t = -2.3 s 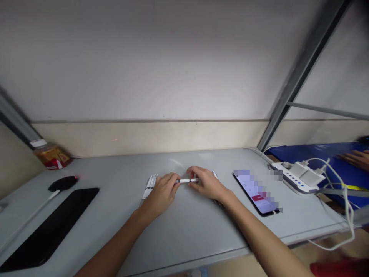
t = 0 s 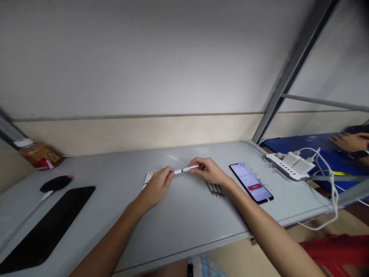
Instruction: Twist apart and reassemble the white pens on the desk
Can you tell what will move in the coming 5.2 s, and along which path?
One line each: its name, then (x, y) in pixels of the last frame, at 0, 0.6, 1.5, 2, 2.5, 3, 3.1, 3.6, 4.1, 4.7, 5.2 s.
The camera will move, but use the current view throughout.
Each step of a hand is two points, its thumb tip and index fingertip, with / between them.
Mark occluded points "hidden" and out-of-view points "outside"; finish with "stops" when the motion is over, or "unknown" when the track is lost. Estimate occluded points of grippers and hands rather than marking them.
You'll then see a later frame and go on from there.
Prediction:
white pen with grey grip: (182, 170) (179, 172) (179, 171) (190, 162) (199, 161) (200, 163) (200, 162) (198, 162) (200, 177) (203, 180) (206, 184)
white pen with grey grip: (153, 174) (153, 174) (153, 174) (153, 174) (153, 174) (153, 174) (153, 174) (153, 174) (153, 174) (154, 186) (160, 181)
left hand: (175, 173)/(175, 177) (174, 175)/(175, 180) (171, 177)/(171, 184) (176, 176)/(176, 176) (158, 172)/(157, 172) (157, 174)/(155, 172) (157, 174)/(156, 171) (156, 173)/(155, 171) (156, 174)/(153, 175) (162, 174)/(158, 178) (165, 176)/(161, 180)
right hand: (191, 172)/(190, 169) (191, 169)/(194, 181) (189, 165)/(195, 176) (201, 152)/(195, 155) (200, 152)/(197, 150) (201, 150)/(198, 152) (201, 151)/(198, 152) (197, 152)/(195, 151) (193, 166)/(192, 164) stops

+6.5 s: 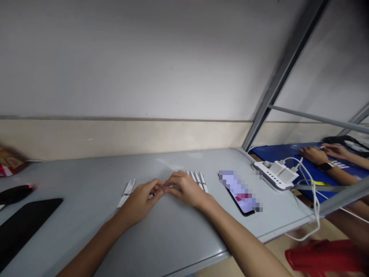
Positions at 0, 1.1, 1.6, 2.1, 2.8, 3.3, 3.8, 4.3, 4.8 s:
white pen with grey grip: (155, 193) (161, 180) (159, 181) (160, 180) (165, 185) stops
left hand: (166, 190)/(164, 194) (157, 184)/(159, 181) (150, 183)/(150, 190) (157, 183)/(157, 186) (163, 189)/(162, 192) (162, 187)/(161, 192) (165, 190)/(165, 191) (161, 186)/(160, 193) (164, 187)/(163, 191)
right hand: (165, 191)/(164, 189) (174, 172)/(177, 187) (170, 179)/(176, 190) (172, 181)/(170, 180) (174, 185)/(170, 187) (168, 186)/(167, 187) (167, 191)/(168, 189) (167, 190)/(166, 186) (169, 188)/(168, 186)

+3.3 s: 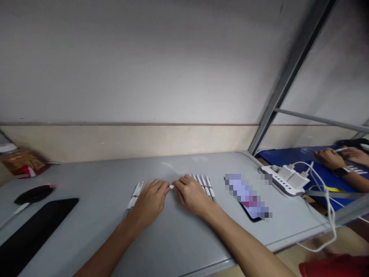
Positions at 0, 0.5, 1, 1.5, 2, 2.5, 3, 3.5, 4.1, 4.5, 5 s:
white pen with grey grip: (171, 187) (173, 190) (172, 189) (173, 188) (171, 188) (174, 187) (170, 179) (174, 182) (173, 186) stops
left hand: (169, 189)/(168, 194) (172, 192)/(173, 193) (169, 189)/(168, 195) (171, 190)/(171, 193) (169, 189)/(169, 194) (172, 190)/(173, 193) (166, 184)/(171, 181) (166, 187)/(172, 186) (169, 187)/(171, 192) stops
right hand: (176, 189)/(175, 190) (174, 193)/(175, 191) (174, 192)/(173, 189) (177, 190)/(175, 189) (175, 188)/(175, 189) (184, 186)/(177, 186) (186, 174)/(185, 173) (183, 182)/(181, 181) (177, 188)/(173, 186) (176, 189)/(175, 187) (176, 189)/(176, 189)

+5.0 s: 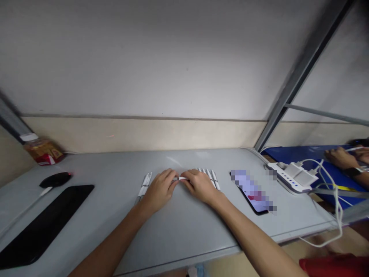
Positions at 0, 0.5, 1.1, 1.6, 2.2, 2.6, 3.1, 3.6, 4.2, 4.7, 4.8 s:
white pen with grey grip: (180, 178) (181, 177) (181, 175) (181, 175) (180, 175) (178, 176) (208, 169) (211, 172) (210, 171) (205, 173) (202, 173)
left hand: (179, 180)/(179, 182) (177, 179)/(178, 182) (175, 178)/(176, 180) (174, 178)/(177, 180) (174, 178)/(175, 182) (166, 180)/(169, 185) (176, 178)/(177, 179) (158, 175)/(157, 171) stops
right hand: (183, 180)/(182, 180) (189, 178)/(185, 175) (192, 179)/(189, 171) (192, 174)/(194, 178) (192, 173)/(192, 179) (189, 175)/(188, 177) (207, 154)/(202, 156) (209, 154)/(208, 152) (207, 155)/(206, 154) (203, 157)/(200, 155) (200, 159)/(196, 156)

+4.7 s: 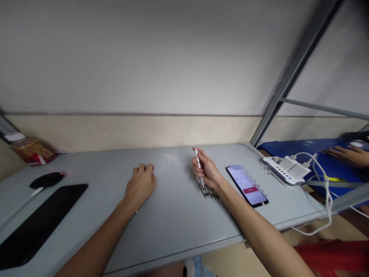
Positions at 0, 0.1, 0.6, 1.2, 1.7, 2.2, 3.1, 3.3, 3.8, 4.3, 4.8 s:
white pen with grey grip: (199, 168) (196, 169) (195, 181) (194, 183) (197, 189) stops
white pen with grey grip: hidden hidden hidden (143, 190) (151, 187) (170, 186) (170, 170) (171, 173) (173, 171) stops
left hand: (152, 174)/(153, 171) (153, 174)/(153, 170) (154, 175)/(153, 172) (152, 173)/(148, 171) (160, 176)/(159, 178) (178, 183)/(178, 179) (167, 174)/(170, 173) (166, 174)/(167, 178) (165, 173)/(166, 180) (168, 173)/(168, 175) (168, 174)/(170, 175)
right hand: (198, 153)/(195, 151) (195, 155)/(191, 153) (192, 165)/(191, 163) (191, 170)/(190, 167) (190, 170)/(188, 166) (180, 177)/(177, 176) (184, 167)/(186, 180) (183, 170)/(187, 181) (184, 170)/(184, 171) (188, 167)/(185, 172) (187, 169)/(184, 167)

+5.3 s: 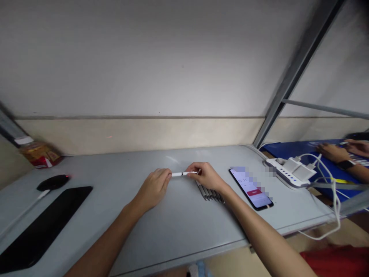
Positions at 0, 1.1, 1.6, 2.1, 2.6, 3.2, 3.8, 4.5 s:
white pen with grey grip: (178, 175) (180, 172) (178, 174) (178, 172) (177, 173) (177, 173) (176, 175) (205, 168)
left hand: (171, 176)/(171, 181) (170, 176)/(175, 174) (172, 177)/(174, 179) (171, 176)/(173, 178) (171, 176)/(173, 179) (171, 177)/(173, 179) (166, 176)/(168, 181) (161, 172)/(158, 170)
right hand: (189, 175)/(187, 175) (193, 171)/(187, 169) (189, 169)/(186, 172) (189, 172)/(189, 172) (188, 176)/(187, 171) (188, 178)/(187, 170) (186, 172)/(194, 183) (205, 153)/(203, 150)

